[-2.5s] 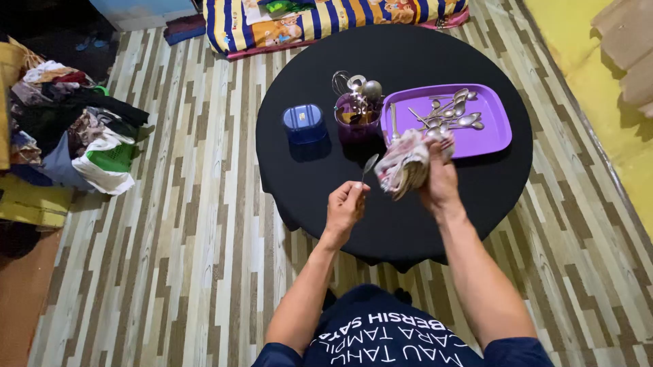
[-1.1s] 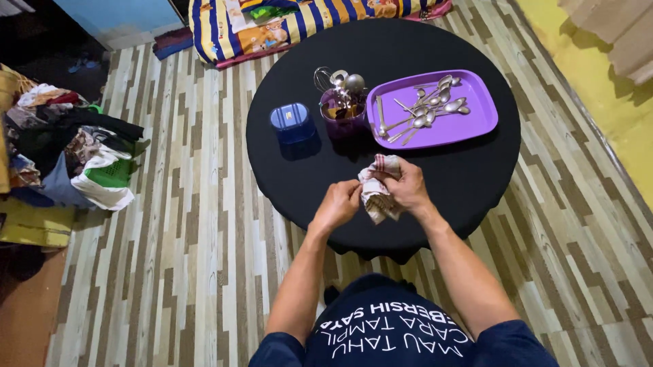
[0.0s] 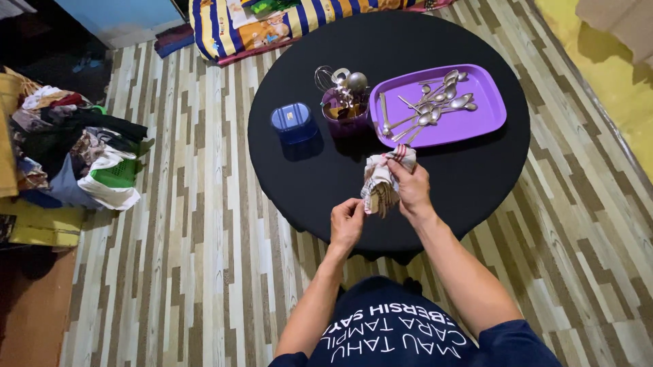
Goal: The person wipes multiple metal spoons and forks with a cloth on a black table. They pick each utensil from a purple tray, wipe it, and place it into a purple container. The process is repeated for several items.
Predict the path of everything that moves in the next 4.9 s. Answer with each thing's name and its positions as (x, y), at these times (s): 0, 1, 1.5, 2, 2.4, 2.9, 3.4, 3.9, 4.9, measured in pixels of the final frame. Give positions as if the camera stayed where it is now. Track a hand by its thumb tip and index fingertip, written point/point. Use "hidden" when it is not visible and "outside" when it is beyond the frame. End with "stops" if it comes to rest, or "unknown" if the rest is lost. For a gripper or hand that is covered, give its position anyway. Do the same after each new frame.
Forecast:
checkered white and red cloth: (386, 180) (388, 180) (382, 184) (373, 213) (374, 217) (382, 179) (373, 184) (378, 168) (378, 195)
slender metal spoon: hidden (399, 150) (400, 147) (381, 161) (366, 161) hidden hidden hidden (379, 168)
left hand: (362, 204)/(369, 206) (372, 203)/(378, 210) (369, 200)/(374, 209) (369, 168)/(377, 165) (367, 165)/(373, 163) (381, 186)/(380, 182) (367, 197)/(365, 198) (363, 187)/(374, 198) (369, 192)/(375, 200)
right hand: (380, 156)/(385, 156) (382, 160)/(390, 154) (375, 169)/(381, 166) (371, 195)/(371, 188) (377, 207)/(374, 194) (373, 159)/(380, 154) (365, 161)/(370, 164) (379, 164)/(381, 165) (369, 183)/(371, 186)

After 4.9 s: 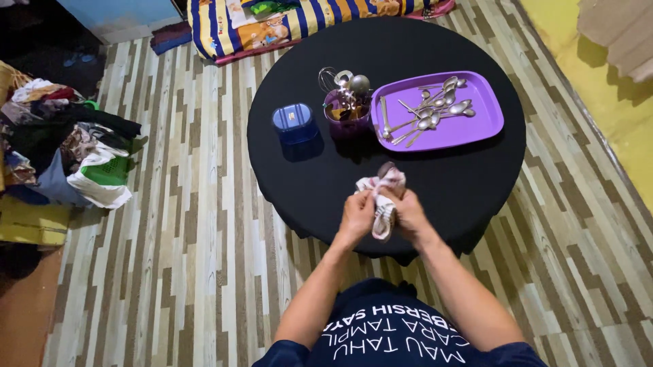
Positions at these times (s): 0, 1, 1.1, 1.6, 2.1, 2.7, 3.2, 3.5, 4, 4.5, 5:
checkered white and red cloth: (383, 198) (384, 204) (391, 190) (395, 188) (385, 206) (400, 210) (375, 173) (390, 171) (374, 184) (372, 193) (378, 184)
slender metal spoon: (384, 171) (400, 163) (406, 159) (396, 163) (386, 167) (360, 176) hidden hidden hidden hidden hidden
left hand: (373, 195)/(379, 203) (372, 206)/(375, 220) (377, 208)/(376, 222) (383, 213)/(373, 225) (361, 186)/(367, 177) (355, 169)/(365, 174) (372, 186)/(375, 189) (367, 189)/(373, 195) (363, 199)/(368, 208) (366, 198)/(370, 206) (362, 208)/(369, 212)
right hand: (374, 186)/(376, 189) (373, 187)/(380, 184) (387, 170)/(392, 169) (392, 169)/(397, 167) (372, 195)/(379, 185) (393, 203)/(395, 191) (361, 167)/(368, 161) (401, 151)/(398, 159) (366, 179)/(367, 172) (363, 180)/(365, 180) (377, 168)/(382, 169)

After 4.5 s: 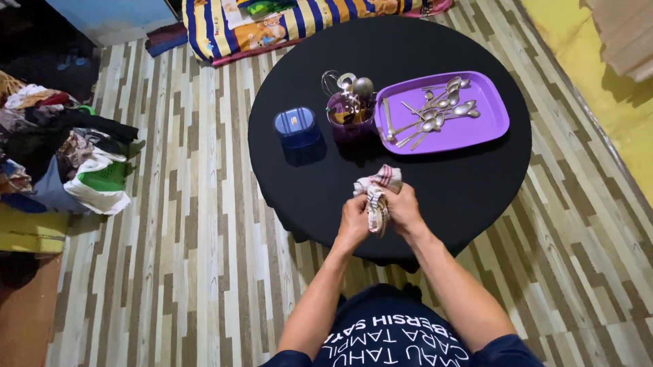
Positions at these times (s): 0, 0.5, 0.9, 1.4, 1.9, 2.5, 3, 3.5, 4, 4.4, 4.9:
checkered white and red cloth: (377, 196) (383, 186) (376, 190) (365, 209) (370, 175) (378, 191) (384, 217) stops
slender metal spoon: hidden hidden (390, 153) (350, 162) (347, 174) (344, 187) (355, 185) (343, 143) (340, 109) (337, 115) hidden
left hand: (371, 200)/(375, 209) (367, 211)/(374, 215) (357, 198)/(361, 207) (349, 156)/(357, 159) (359, 193)/(364, 193) (346, 182)/(350, 180) (356, 179)/(352, 175) (340, 135)/(340, 130) (333, 104)/(338, 99) (334, 116)/(338, 111) (336, 122)/(335, 116)
right hand: (368, 183)/(370, 182) (382, 170)/(387, 171) (368, 175)/(371, 174) (361, 202)/(361, 195) (369, 170)/(373, 164) (377, 181)/(387, 175) (365, 183)/(363, 178) (346, 140)/(342, 137) (346, 102)/(342, 96) (340, 108)/(336, 105) (345, 123)/(341, 113)

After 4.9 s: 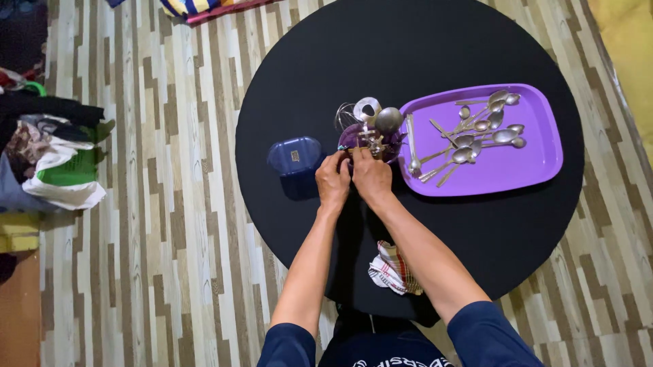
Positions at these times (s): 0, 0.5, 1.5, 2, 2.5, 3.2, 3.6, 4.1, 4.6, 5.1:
large metal spoon: (446, 165) (446, 165) (446, 165) (446, 165) (446, 165) (444, 190) (399, 235) (389, 251) (371, 263) (382, 271)
left hand: (346, 160)/(345, 151) (352, 180)/(342, 162) (452, 208)/(445, 184) (436, 198)/(433, 188) (437, 191)/(433, 193) (441, 204)/(439, 203) (403, 252)/(403, 249) (391, 268)/(390, 262) (377, 277)/(375, 271) (384, 283)/(384, 276)
right hand: (358, 163)/(354, 149) (368, 183)/(366, 169) (458, 202)/(464, 180) (466, 208)/(465, 198) (450, 193)/(447, 192) (444, 190)/(441, 189) (396, 233)/(394, 233) (389, 249)/(389, 247) (392, 269)/(393, 254) (399, 263)/(401, 228)

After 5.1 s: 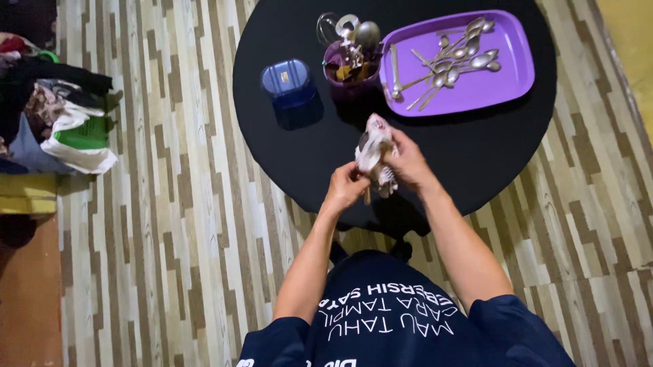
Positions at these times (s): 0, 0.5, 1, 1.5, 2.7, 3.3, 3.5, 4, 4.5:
checkered white and red cloth: (377, 155) (382, 161) (415, 148) (431, 155) (403, 178) (409, 173) (433, 150) (427, 149) (411, 165)
large metal spoon: (364, 168) (364, 170) (379, 158) (395, 166) (416, 131) (410, 138) (404, 156) (394, 186) (398, 170)
left hand: (366, 180)/(366, 175) (356, 176)/(362, 173) (362, 181)/(367, 177) (375, 175)/(379, 175) (383, 179)/(381, 182) (385, 180)/(388, 177) (387, 183)/(391, 180) (389, 186)/(394, 182) (392, 187)/(397, 181)
right hand: (378, 155)/(381, 125) (391, 155)/(391, 143) (429, 136)/(424, 124) (440, 137)/(439, 131) (395, 162)/(397, 154) (397, 155)/(403, 142) (427, 134)/(426, 129) (431, 124)/(427, 124) (409, 138)/(413, 132)

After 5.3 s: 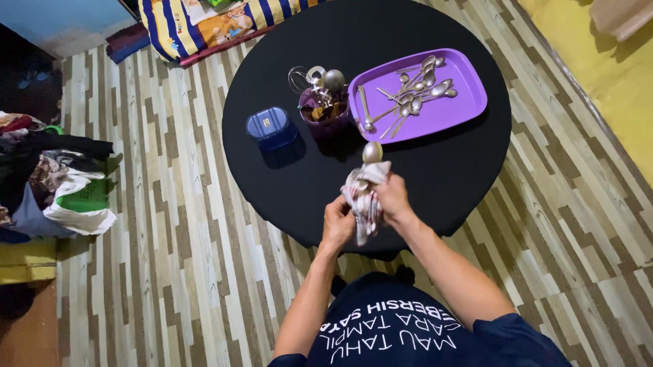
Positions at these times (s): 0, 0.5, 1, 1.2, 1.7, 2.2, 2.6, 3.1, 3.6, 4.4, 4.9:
checkered white and red cloth: (364, 199) (368, 202) (373, 219) (398, 191) (403, 170) (416, 139) (392, 176) (396, 177) (387, 206) (377, 204) (386, 187)
large metal spoon: (370, 163) (372, 157) (355, 168) (357, 165) (375, 195) (367, 170) hidden hidden hidden (379, 162) (385, 154)
left hand: (360, 205)/(363, 202) (358, 197)/(359, 192) (356, 160)/(364, 167) (354, 166)/(360, 171) (378, 199)/(383, 199) (364, 186)/(368, 194) (381, 196)/(380, 211) (379, 198)/(379, 213) (375, 208)/(380, 219) (366, 207)/(371, 216) (371, 204)/(374, 217)
right hand: (365, 181)/(364, 177) (364, 188)/(364, 184) (375, 212)/(368, 206) (413, 167)/(404, 166) (396, 165)/(396, 158) (417, 143)/(416, 141) (375, 177)/(379, 160) (380, 182)/(387, 162) (382, 192)/(383, 187) (367, 190)/(369, 184) (374, 174)/(375, 169)

